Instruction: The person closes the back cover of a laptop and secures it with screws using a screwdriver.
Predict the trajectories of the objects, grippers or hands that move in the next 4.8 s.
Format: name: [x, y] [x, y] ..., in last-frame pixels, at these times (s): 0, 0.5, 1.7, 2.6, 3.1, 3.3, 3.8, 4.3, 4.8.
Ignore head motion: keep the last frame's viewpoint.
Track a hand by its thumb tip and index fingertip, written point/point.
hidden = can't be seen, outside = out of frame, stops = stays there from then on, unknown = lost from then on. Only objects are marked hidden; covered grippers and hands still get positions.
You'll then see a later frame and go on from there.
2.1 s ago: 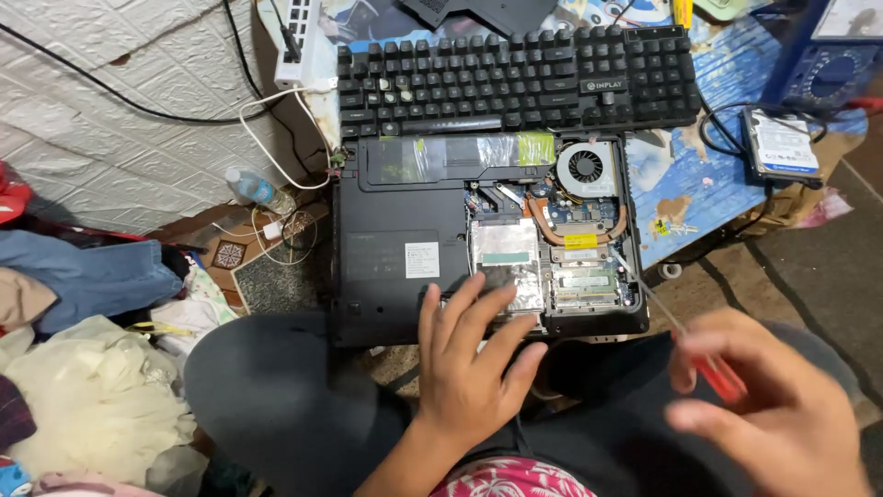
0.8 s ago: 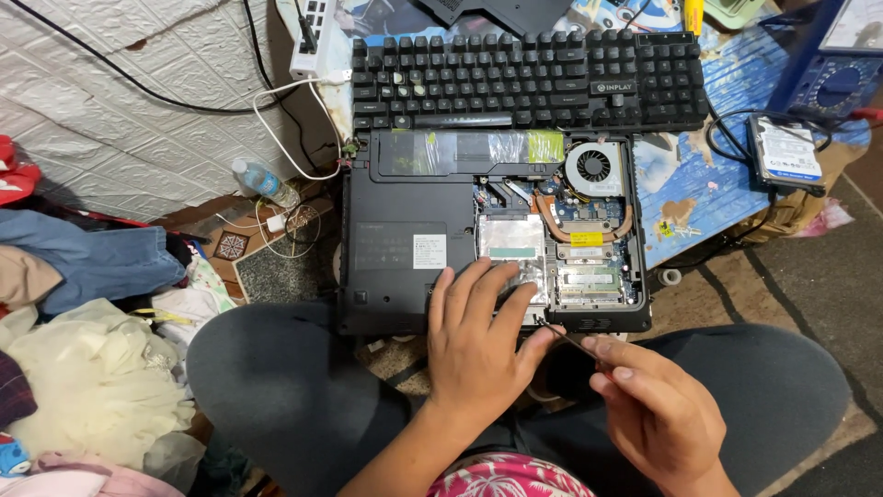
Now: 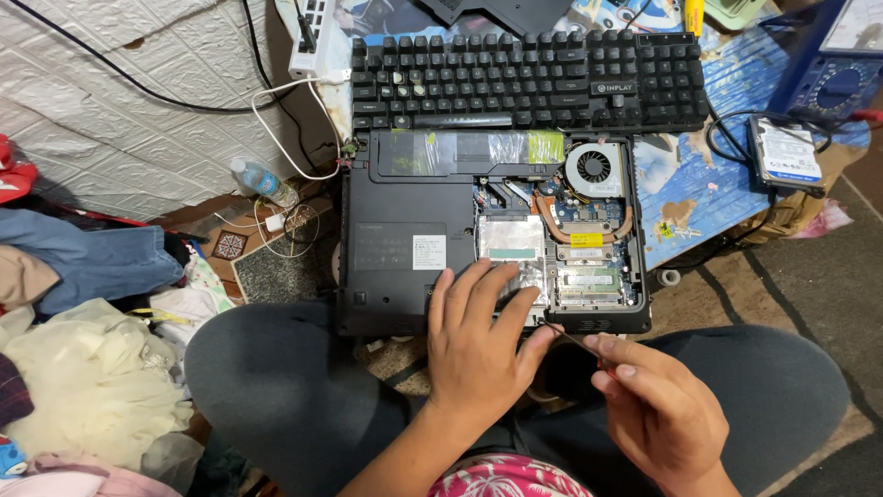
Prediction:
red-handled screwdriver: [602, 359] [597, 335] hidden hidden hidden hidden hidden hidden hidden
left hand: [550, 324]/[533, 296] [550, 323]/[537, 304] [576, 382]/[577, 373] [576, 388]/[576, 381] [580, 390]/[580, 383] [582, 394]/[581, 386] [587, 395]/[586, 392] stops
right hand: [605, 375]/[621, 369] [588, 349]/[610, 317] [564, 342]/[554, 311] [586, 347]/[558, 320] [590, 355]/[551, 298] [569, 346]/[555, 307] [587, 338]/[557, 301] [582, 347]/[560, 299] [575, 330]/[553, 305]

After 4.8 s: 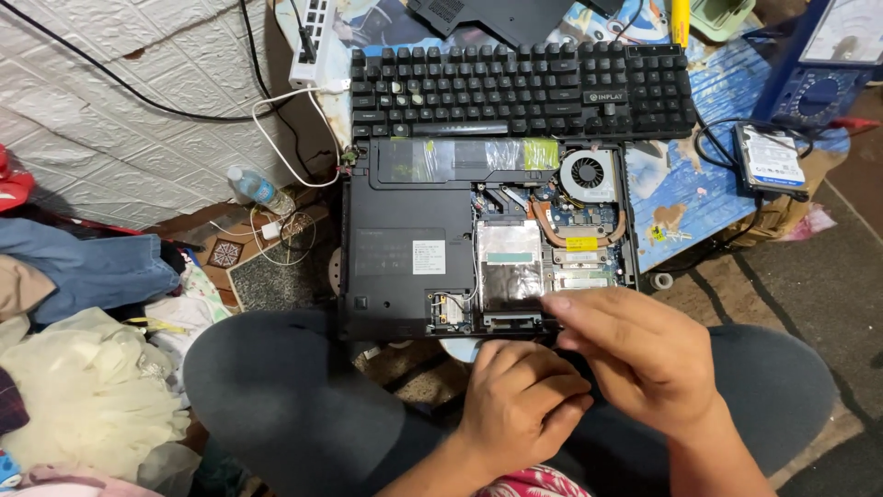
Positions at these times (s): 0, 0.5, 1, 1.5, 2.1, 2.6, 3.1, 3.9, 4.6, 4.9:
right hand: [575, 327]/[555, 302] [587, 348]/[569, 297] [580, 333]/[555, 309] [589, 331]/[563, 304] [577, 331]/[575, 293] [561, 335]/[570, 293] [573, 348]/[552, 295] [588, 331]/[548, 316] [576, 327]/[564, 279] [562, 339]/[574, 290]

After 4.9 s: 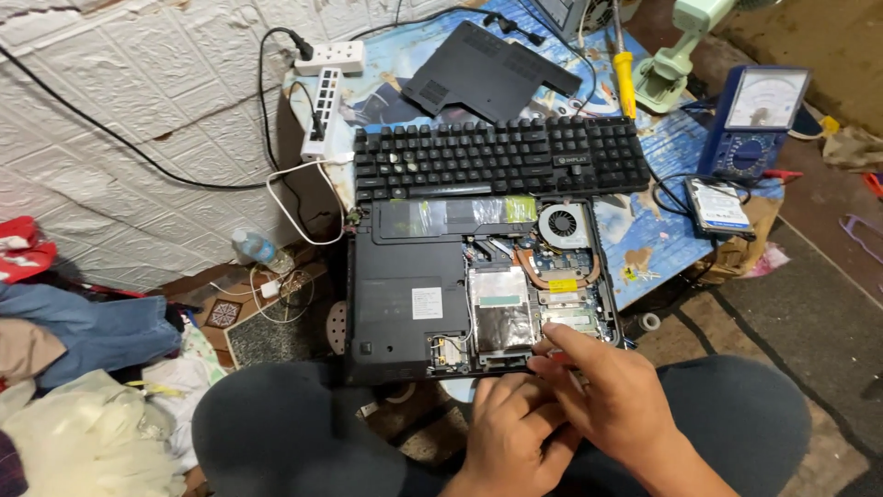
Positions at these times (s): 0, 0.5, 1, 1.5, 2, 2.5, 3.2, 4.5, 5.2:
red-handled screwdriver: [556, 356] [550, 360] [551, 359] [553, 355] [589, 334] [582, 97] [604, 156] [563, 60] [596, 256]
black laptop back cover: [484, 73] [484, 73] [484, 73] [484, 73] [484, 73] [502, 51] [511, 58] [507, 9] [525, 257]
left hand: [579, 422]/[577, 411] [577, 422]/[574, 415] [575, 419]/[574, 406] [579, 421]/[576, 396] [582, 441]/[572, 427] [480, 102]/[469, 78] [458, 102]/[448, 66] [452, 40]/outside [447, 292]/[423, 240]
right hand: [549, 375]/[554, 327] [549, 366]/[536, 362] [560, 364]/[540, 356] [561, 367]/[554, 333] [577, 353]/[594, 304] [558, 112]/[558, 115] [600, 165]/[586, 159] [532, 79]/[547, 62] [578, 278]/[586, 240]

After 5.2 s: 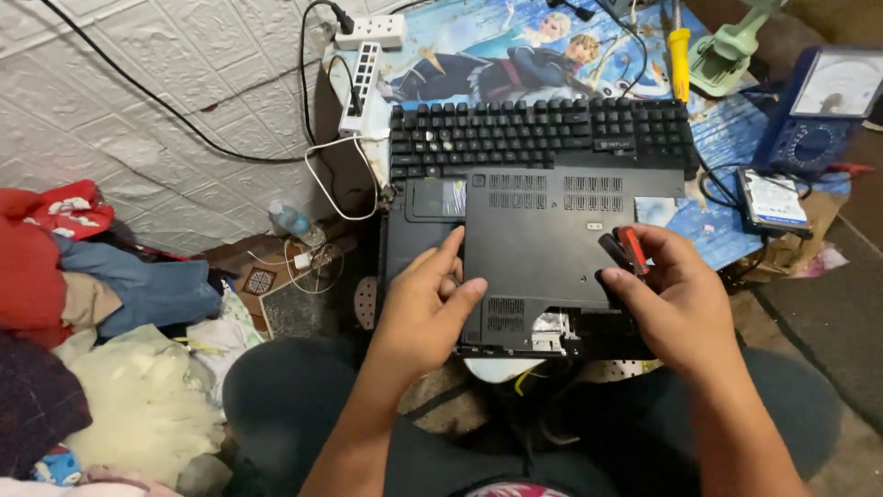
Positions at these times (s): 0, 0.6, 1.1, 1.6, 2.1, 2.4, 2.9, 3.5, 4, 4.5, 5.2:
red-handled screwdriver: [632, 250] [629, 273] [821, 231] [879, 240] [746, 280] [729, 293] [702, 305] [678, 296] [648, 284] [641, 280] [632, 245]
black laptop back cover: [559, 248] [559, 274] [566, 219] [566, 211] [577, 302] [596, 276] [582, 285] [576, 281] [565, 277] stops
left hand: [474, 279]/[453, 224] [473, 310]/[454, 254] [505, 100]/[490, 65] [501, 95]/[505, 20] [695, 193]/[749, 110] [590, 217]/[593, 144] [485, 374]/[462, 310] [481, 363]/[466, 326] [481, 357]/[472, 328] stops
right hand: [611, 272]/[623, 233] [609, 296]/[620, 253] [719, 217]/[769, 136] [791, 197]/[821, 157] [694, 290]/[684, 260] [688, 294]/[693, 278] [663, 304]/[671, 295] [645, 297]/[655, 261] [627, 282]/[633, 254] [618, 280]/[626, 248] [608, 240]/[616, 212]

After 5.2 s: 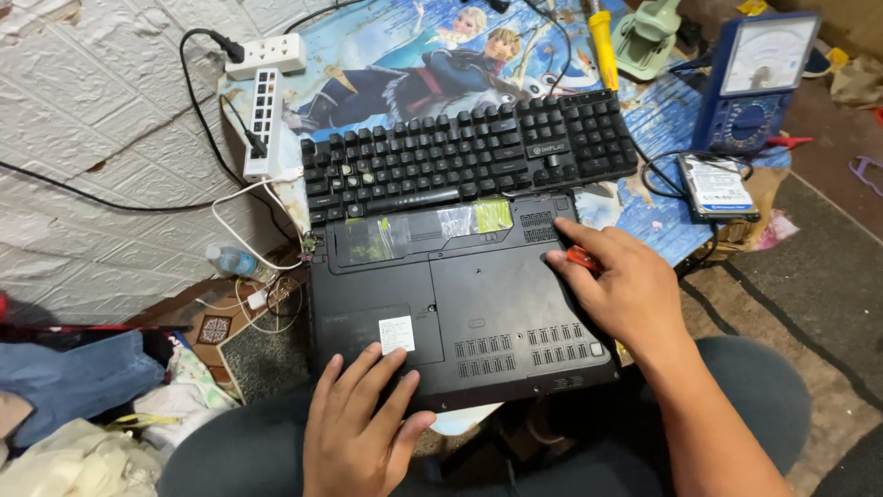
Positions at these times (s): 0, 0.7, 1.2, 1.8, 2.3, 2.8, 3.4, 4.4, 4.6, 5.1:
red-handled screwdriver: [581, 260] [585, 261] [588, 257] [512, 457] [496, 459] [490, 439] [625, 411] [646, 341] [628, 343] [636, 353]
left hand: [433, 414]/[416, 381] [518, 410]/[471, 330] [408, 459]/[402, 485] [422, 391]/[423, 399] [424, 392]/[401, 357] [416, 382]/[396, 355] [451, 462]/outside [536, 399]/[526, 350] [546, 409]/[519, 345] [506, 407]/[448, 348]
right hand: [555, 258]/[560, 224] [559, 258]/[565, 222] [559, 253]/[567, 219] [503, 432]/[483, 391] [484, 430]/[468, 391] [503, 429]/[467, 378] [585, 373]/[578, 348] [622, 333]/[607, 303] [612, 344]/[606, 305] [603, 359]/[611, 348]

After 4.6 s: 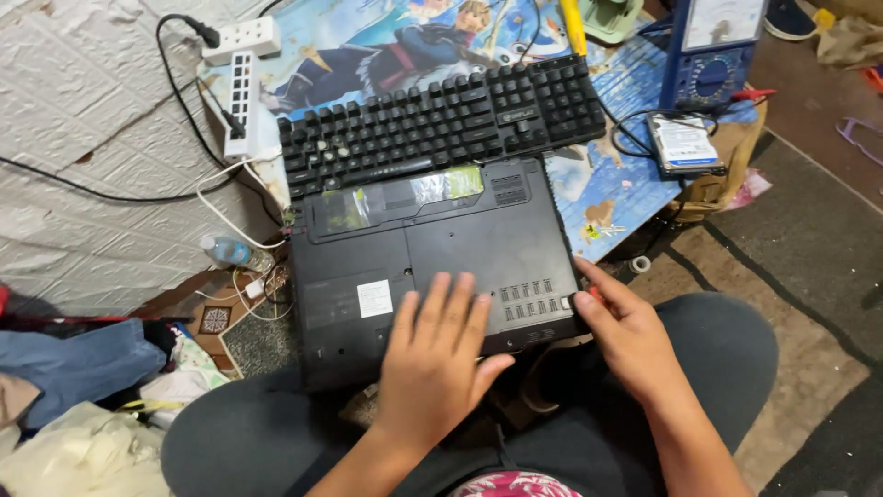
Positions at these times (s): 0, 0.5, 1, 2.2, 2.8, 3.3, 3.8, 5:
red-handled screwdriver: [596, 295] [602, 303] [621, 294] [601, 293] [608, 289] [608, 284] [596, 288] [620, 282]
left hand: [515, 358]/[487, 298] [478, 359]/[420, 304] [474, 361]/[437, 315] [466, 366]/[444, 320] [472, 362]/[451, 319] [499, 373]/[462, 302] [510, 335]/[504, 293] [419, 373]/[431, 355]
right hand: [579, 297]/[576, 262] [570, 310]/[580, 302] [581, 300]/[596, 276] [567, 298]/[567, 276] [568, 291]/[583, 243] [567, 289]/[576, 259] [566, 285]/[578, 242] [583, 280]/[591, 239]

